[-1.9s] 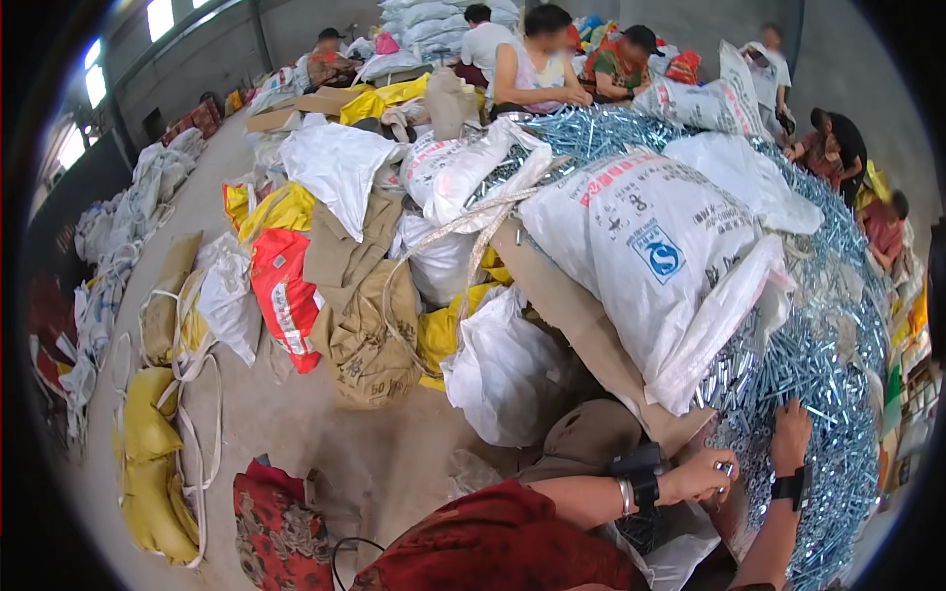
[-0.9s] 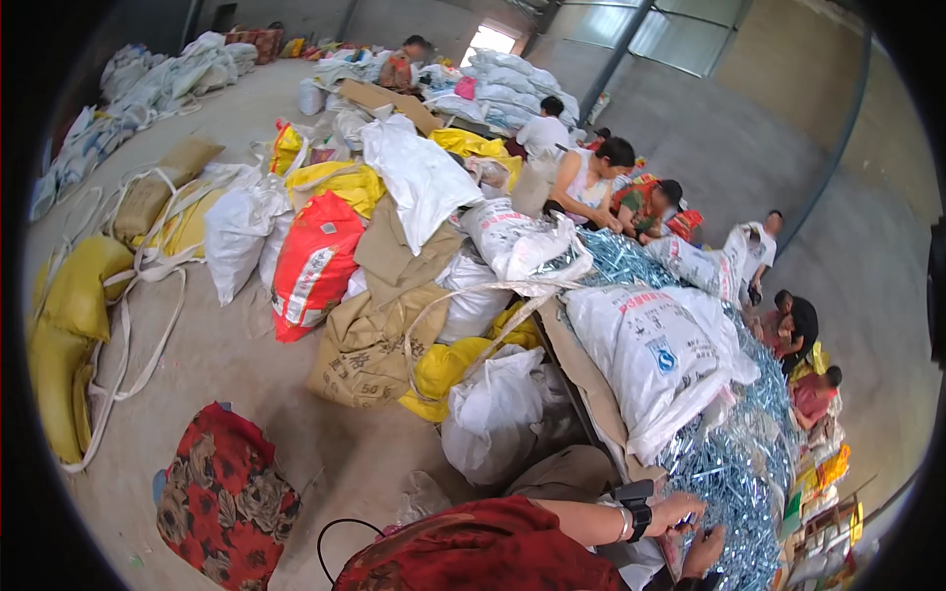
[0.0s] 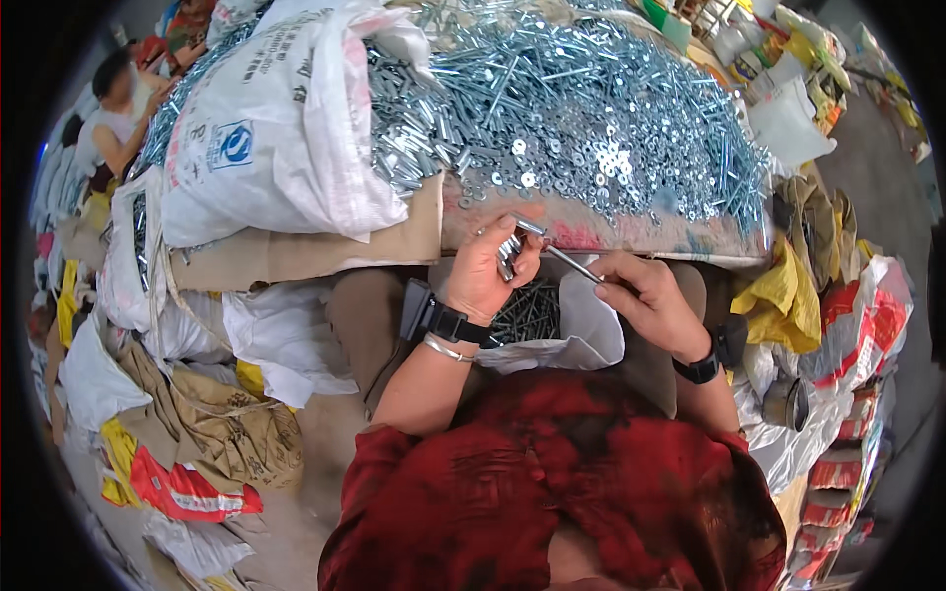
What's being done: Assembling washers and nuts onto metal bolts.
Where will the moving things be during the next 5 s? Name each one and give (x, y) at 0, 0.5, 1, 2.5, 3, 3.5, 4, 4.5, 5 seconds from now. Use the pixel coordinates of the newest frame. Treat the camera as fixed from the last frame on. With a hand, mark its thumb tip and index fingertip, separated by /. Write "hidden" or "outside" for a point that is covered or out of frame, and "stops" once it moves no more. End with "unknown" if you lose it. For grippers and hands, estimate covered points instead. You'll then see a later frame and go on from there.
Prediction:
long silver bolt: (575, 266) (559, 241) (532, 224) (596, 252) (561, 223) (555, 220) (574, 240) (596, 233) (596, 242)
handful of short metal sleeves: (513, 250) (557, 307) (533, 270) (563, 292) (541, 269) (541, 268) (561, 266) (566, 271) hidden
flat silver washer: hidden hidden hidden (613, 212) (553, 260) (553, 259) (570, 254) (581, 264) hidden
left hand: (504, 218)/(533, 211) (572, 270)/(581, 260) (558, 257)/(560, 257) (584, 301)/(577, 303) (567, 271)/(567, 273) (564, 268)/(566, 266) (577, 270)/(573, 275) (575, 284)/(576, 269) (572, 281)/(566, 270)
right hand: (601, 288)/(596, 275) (566, 255)/(588, 230) (616, 216)/(613, 213) (616, 212)/(612, 207) (624, 180)/(624, 165) (633, 177)/(637, 170) (643, 171)/(645, 173) (616, 191)/(610, 198) (625, 214)/(620, 212)

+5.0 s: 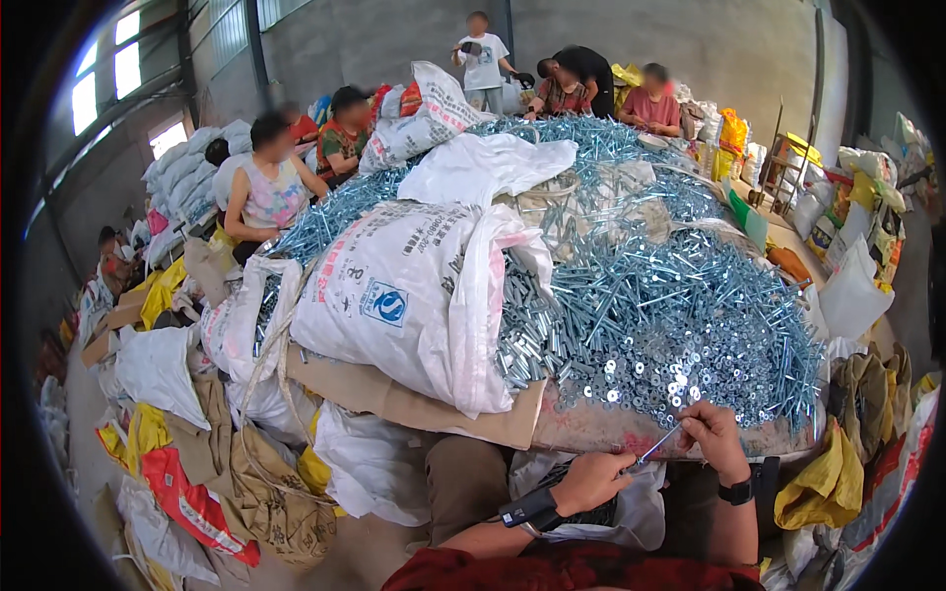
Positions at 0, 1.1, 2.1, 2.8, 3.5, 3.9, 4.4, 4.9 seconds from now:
long silver bolt: (656, 445) (666, 457) (653, 440) (638, 427) (661, 432) (659, 440) (661, 444) hidden
handful of short metal sleeves: hidden hidden (617, 463) (607, 452) (620, 458) (619, 462) (624, 477) (599, 449)
small silver nut: (680, 424) (696, 441) (643, 454) (626, 442) (641, 450) (638, 458) hidden hidden
left hand: (630, 475)/(628, 466) (633, 479)/(630, 468) (641, 469)/(632, 466) (623, 451)/(616, 445) (637, 465)/(623, 461) (638, 468)/(623, 464) (631, 469)/(628, 458) (619, 456)/(618, 449)
right hand: (684, 422)/(681, 421) (695, 441)/(697, 435) (646, 456)/(648, 454) (661, 421)/(633, 414) (652, 421)/(640, 430) (651, 428)/(640, 436) (642, 444)/(650, 459) (674, 358)/(674, 361)

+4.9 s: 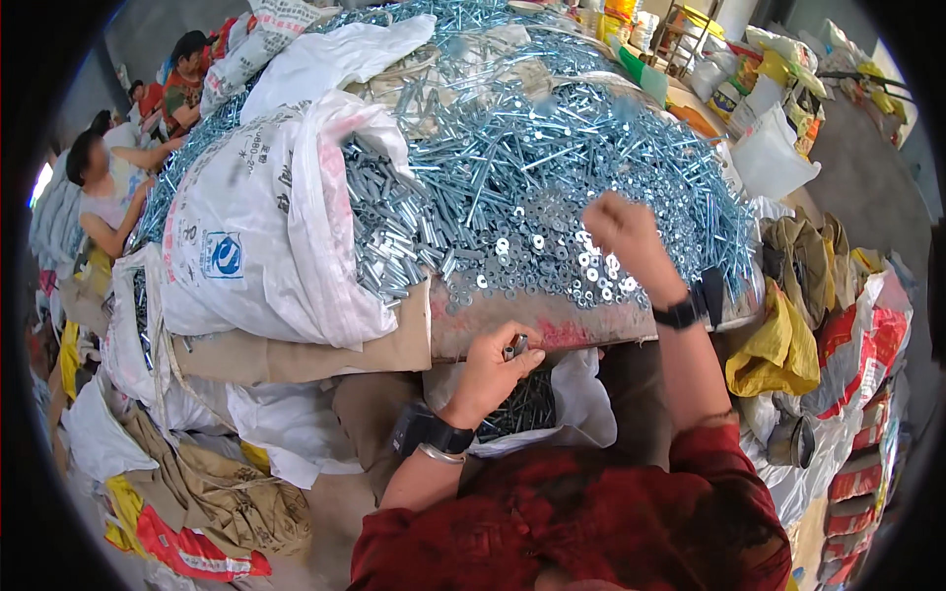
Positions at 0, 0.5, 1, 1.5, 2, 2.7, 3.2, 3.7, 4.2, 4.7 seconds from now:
long silver bolt: hidden hidden hidden (529, 355) (527, 352) (464, 322) (465, 311) (482, 315) (533, 323) (574, 362)
handful of short metal sleeves: (514, 349) (491, 349) (486, 352) (482, 356) (470, 341) (484, 371) (470, 346) (484, 348) hidden hidden
flat silver washer: hidden hidden hidden hidden hidden hidden hidden hidden (566, 305) (605, 352)
left hand: (539, 353)/(537, 344) (499, 321)/(515, 331) (469, 318)/(502, 318) (470, 324)/(493, 333) (497, 323)/(497, 328) (491, 323)/(499, 336) (500, 326)/(501, 334) (514, 332)/(513, 337) (529, 363)/(520, 365) (548, 378)/(537, 373)
right hand: (580, 228)/(581, 231) (559, 168)/(564, 165) (556, 343)/(570, 334) (560, 372)/(565, 379) (553, 370)/(567, 374) (559, 291)/(549, 281) (573, 291)/(569, 285) (549, 310)/(558, 303) (566, 299)/(568, 306) (607, 339)/(595, 345)

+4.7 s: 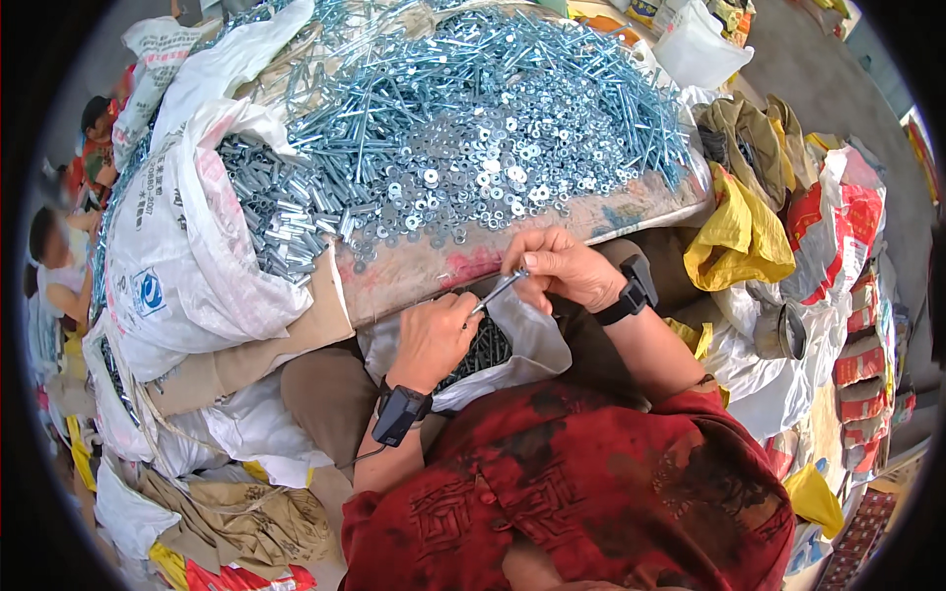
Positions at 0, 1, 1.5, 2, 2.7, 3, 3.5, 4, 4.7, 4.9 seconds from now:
long silver bolt: (497, 291) (471, 258) (480, 261) (486, 264) (445, 246) (400, 274) (481, 253) (485, 267) hidden hidden
handful of short metal sleeves: hidden (462, 309) (464, 313) (455, 315) (426, 310) (432, 312) (445, 315) (457, 328) (416, 301) (425, 292)
flat silver washer: (522, 272) (470, 288) (478, 294) (471, 291) (443, 290) (449, 290) (463, 290) hidden hidden hidden
small silver nut: hidden hidden (483, 214) (471, 288) (440, 286) (448, 286) (465, 286) hidden hidden hidden
left hand: (478, 314)/(466, 311) (482, 303)/(476, 303) (486, 309)/(487, 304) (470, 304)/(462, 287) (459, 299)/(456, 291) (418, 278)/(410, 278) (478, 307)/(460, 309) (470, 304)/(453, 304) (448, 286)/(455, 280) (441, 279)/(453, 273)
right hand: (520, 257)/(510, 267) (546, 183)/(546, 176) (492, 220)/(482, 213) (479, 298)/(466, 278) (439, 275)/(427, 264) (433, 304)/(413, 279) (458, 234)/(463, 251) (456, 283)/(494, 289) (512, 79)/(503, 70) (516, 81)/(512, 70)

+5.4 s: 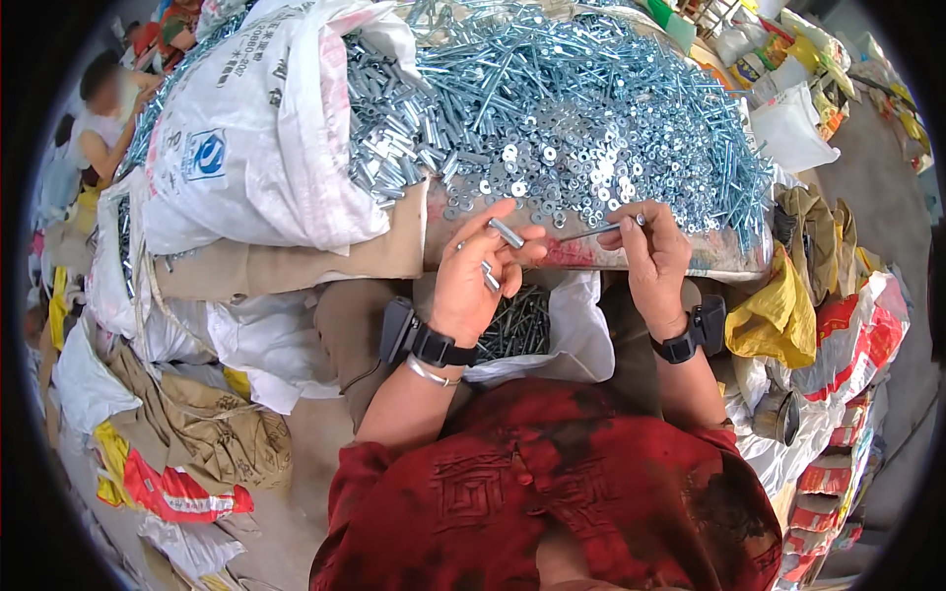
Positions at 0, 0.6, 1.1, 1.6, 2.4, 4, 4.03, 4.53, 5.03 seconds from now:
long silver bolt: (599, 230) (553, 246) (496, 229) (488, 213) (577, 270) (600, 251) (595, 247) (521, 223) (574, 234)
handful of short metal sleeves: (497, 256) (481, 270) (497, 281) (485, 255) hidden (539, 298) (541, 297) (490, 264) (522, 287)
flat silver washer: hidden hidden hidden hidden (609, 250) (565, 275) (564, 276) (554, 268) (544, 260)
small silver nut: hidden hidden hidden hidden hidden (572, 272) (570, 271) (559, 263) (549, 256)
left hand: (490, 227)/(510, 205) (481, 233)/(500, 236) (513, 241)/(520, 258) (520, 241)/(521, 249) (540, 300)/(531, 289) (564, 289)/(548, 283) (564, 289)/(549, 282) (516, 246)/(498, 255) (546, 275)/(530, 270)
right hand: (626, 220)/(623, 218) (597, 253)/(587, 241) (557, 226)/(560, 229) (554, 237)/(558, 223) (621, 245)/(615, 245) (579, 267)/(576, 260) (574, 263)/(569, 255) (577, 226)/(546, 210) (558, 219)/(564, 242)

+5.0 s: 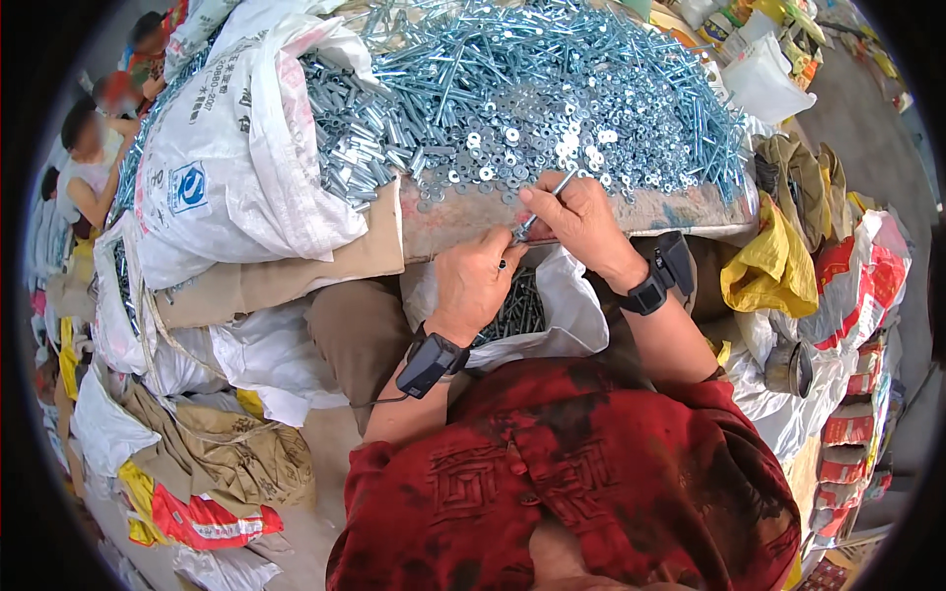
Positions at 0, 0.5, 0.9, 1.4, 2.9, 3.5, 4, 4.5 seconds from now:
long silver bolt: hidden hidden hidden (556, 169) (455, 210) (439, 212) (436, 223) (522, 186)
handful of short metal sleeves: (503, 264) (503, 292) (497, 253) (474, 228) (484, 241) (473, 241) hidden hidden
left hand: (524, 250)/(508, 247) (515, 299)/(509, 289) (501, 248)/(495, 241) (451, 211)/(475, 212) (477, 215)/(485, 230) (468, 217)/(474, 232) (472, 221)/(473, 223) (524, 235)/(515, 232)
right hand: (525, 193)/(537, 215) (523, 250)/(538, 253) (489, 101)/(494, 101) (574, 144)/(576, 143) (556, 188)/(558, 183) (553, 177)/(552, 173) (528, 191)/(532, 177) (568, 149)/(567, 150)

